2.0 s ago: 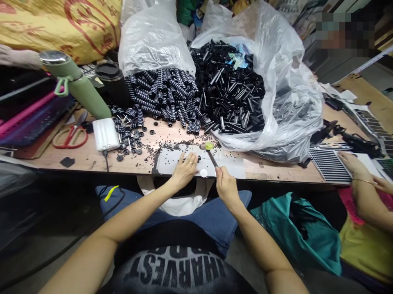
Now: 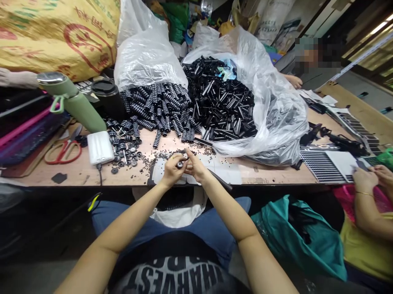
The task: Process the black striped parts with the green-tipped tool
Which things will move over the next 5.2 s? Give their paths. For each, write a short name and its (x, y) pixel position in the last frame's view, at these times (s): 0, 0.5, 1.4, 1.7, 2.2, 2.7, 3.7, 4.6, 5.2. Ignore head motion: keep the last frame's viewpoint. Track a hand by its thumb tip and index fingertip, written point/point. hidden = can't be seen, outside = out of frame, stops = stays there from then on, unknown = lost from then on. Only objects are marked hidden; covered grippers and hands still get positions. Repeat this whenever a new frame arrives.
green-tipped hammer: (215, 176) (215, 176) (215, 176) (215, 176) (221, 163) (215, 182) (221, 170) stops
black striped roller: (180, 164) (181, 168) (183, 176) (186, 167) (186, 170) (184, 169) hidden hidden hidden
smooth black plastic clip: (187, 159) (198, 163) (187, 174) (189, 165) (193, 169) (192, 168) hidden hidden hidden
black striped roller: (157, 140) (157, 140) (157, 140) (157, 140) (157, 140) (157, 140) (159, 144) (183, 157) (175, 165)
smooth black plastic clip: hidden (204, 147) (204, 147) (204, 147) (204, 147) (204, 147) (204, 146) (193, 154) (200, 173)
right hand: (187, 149)/(184, 160) (189, 171)/(200, 152) (179, 190)/(187, 159) (181, 183)/(190, 159) (218, 163)/(223, 164) (217, 185)/(216, 192) (210, 155)/(208, 155) (195, 161)/(192, 149) (194, 187)/(199, 163)

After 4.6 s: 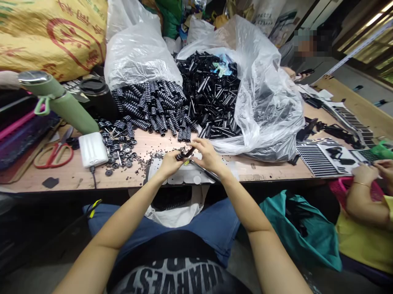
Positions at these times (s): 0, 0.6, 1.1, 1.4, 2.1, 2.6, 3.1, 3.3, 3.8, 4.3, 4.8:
green-tipped hammer: (206, 171) (206, 171) (206, 171) (206, 171) (206, 171) (216, 166) (206, 174) (190, 185) (218, 167) (224, 169) (224, 169)
black striped roller: (179, 156) (171, 165) (174, 169) (181, 175) (183, 174) (183, 167) (183, 171) (177, 182) (161, 210) hidden hidden
smooth black plastic clip: (189, 153) (197, 172) (192, 175) (185, 174) (187, 171) (190, 166) hidden hidden hidden hidden hidden
black striped roller: hidden hidden hidden hidden hidden hidden hidden hidden hidden (173, 127) (180, 152)
smooth black plastic clip: hidden hidden hidden hidden hidden hidden hidden hidden hidden (211, 142) (189, 156)
left hand: (187, 158)/(186, 158) (171, 168)/(170, 163) (178, 155)/(183, 153) (186, 158)/(187, 160) (188, 158)/(190, 161) (184, 171)/(191, 165) (195, 178)/(194, 165) (192, 177)/(194, 164) (177, 166)/(176, 159) (179, 131)/(181, 130) (189, 156)/(185, 154)
right hand: (192, 160)/(188, 148) (192, 186)/(197, 162) (187, 190)/(193, 156) (180, 192)/(186, 155) (178, 188)/(188, 155) (212, 167)/(216, 166) (204, 176)/(202, 182) (190, 185)/(192, 188) (216, 167)/(219, 171) (213, 142)/(214, 141) (193, 149)/(190, 144)

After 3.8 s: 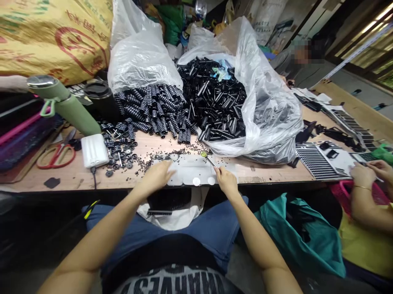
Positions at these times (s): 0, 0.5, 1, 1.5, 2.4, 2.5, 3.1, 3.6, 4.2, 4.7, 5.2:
green-tipped hammer: (216, 168) (221, 170) (221, 170) (221, 170) (221, 170) (221, 170) (221, 170) (221, 170) (216, 180) (203, 172) (209, 165)
black striped roller: hidden (172, 130) (179, 153) (176, 162) (186, 172) (187, 172) (188, 176) (190, 169) (188, 171) (187, 168) hidden
smooth black plastic clip: hidden (209, 144) (188, 157) (191, 169) (190, 170) (190, 170) (192, 174) (196, 167) (196, 170) hidden hidden
left hand: (176, 168)/(175, 160) (178, 133)/(181, 132) (188, 157)/(184, 155) (181, 149)/(184, 150) (192, 157)/(192, 158) (193, 157)/(193, 157) (195, 159)/(196, 163) (190, 173)/(196, 165) (195, 175)/(197, 165) (192, 175)/(196, 170) (182, 135)/(183, 130)
right hand: (214, 168)/(217, 173) (212, 144)/(212, 143) (191, 150)/(189, 145) (183, 181)/(191, 157) (183, 186)/(193, 154) (182, 188)/(194, 154) (185, 190)/(193, 157) (197, 175)/(202, 159) (215, 180)/(214, 184) (204, 176)/(206, 180) (204, 160)/(206, 157)

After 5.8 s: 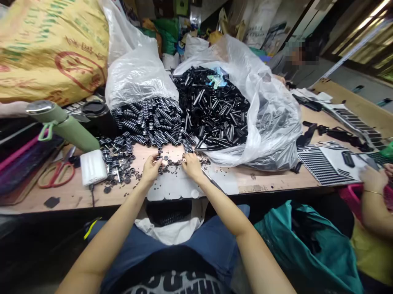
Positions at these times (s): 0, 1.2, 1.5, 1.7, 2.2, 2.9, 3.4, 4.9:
black striped roller: (157, 158) (164, 178) (161, 188) (161, 189) hidden hidden (162, 177) (160, 171)
small black capped pin: (184, 157) (171, 169) (170, 177) (169, 179) (181, 172) (178, 167) (167, 169) hidden
left hand: (163, 158)/(161, 153) (168, 178)/(168, 170) (167, 187)/(169, 177) (167, 188)/(169, 179) (168, 173)/(167, 172) (175, 176)/(176, 170) (166, 174)/(166, 165) (164, 168)/(165, 163)
right hand: (182, 160)/(182, 158) (168, 171)/(169, 167) (167, 180)/(169, 175) (167, 180)/(170, 176) (178, 175)/(179, 172) (177, 170)/(180, 166) (169, 174)/(166, 171) (190, 153)/(188, 150)

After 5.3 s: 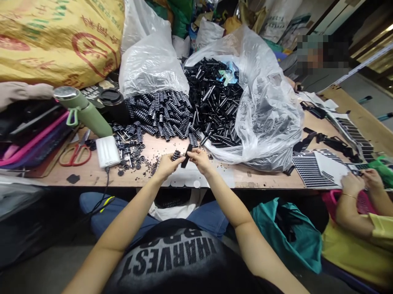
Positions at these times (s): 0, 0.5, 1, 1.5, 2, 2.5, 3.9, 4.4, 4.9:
green-tipped hammer: (214, 177) (214, 177) (214, 177) (212, 173) (204, 172) (186, 176) (214, 172) stops
black striped roller: (176, 156) (175, 166) (178, 170) (180, 166) (179, 166) hidden hidden hidden hidden
smooth black plastic clip: (187, 156) (184, 165) (182, 166) (187, 164) (186, 164) hidden hidden hidden hidden
left hand: (183, 157)/(180, 157) (179, 154)/(182, 152) (181, 156)/(184, 155) (180, 169)/(187, 164) (184, 171)/(187, 163) (189, 176)/(188, 163) unknown
right hand: (190, 150)/(190, 149) (179, 181)/(183, 149) (178, 181)/(180, 151) (208, 172)/(211, 170) (201, 172)/(201, 174) (183, 177)/(185, 179) unknown

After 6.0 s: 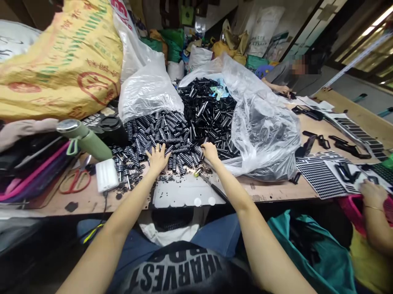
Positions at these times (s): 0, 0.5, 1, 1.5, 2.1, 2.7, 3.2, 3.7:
smooth black plastic clip: (203, 152) (185, 169) (182, 172) (187, 192) (187, 192) (174, 189) (177, 188) (183, 184)
black striped roller: hidden (162, 166) (162, 166) (160, 168) (165, 176) (168, 194) (172, 193) (175, 188)
left hand: (169, 153)/(164, 144) (182, 167)/(185, 166) (183, 168)/(183, 170) (161, 169)/(160, 166) (168, 177)/(170, 168) (173, 175)/(177, 176) (177, 175)/(181, 178) (177, 189)/(183, 183)
right hand: (202, 147)/(199, 147) (191, 158)/(190, 158) (177, 181)/(182, 156) (182, 205)/(188, 180) (182, 204)/(190, 178) (170, 210)/(172, 173) (173, 204)/(176, 174) (209, 188)/(212, 186)

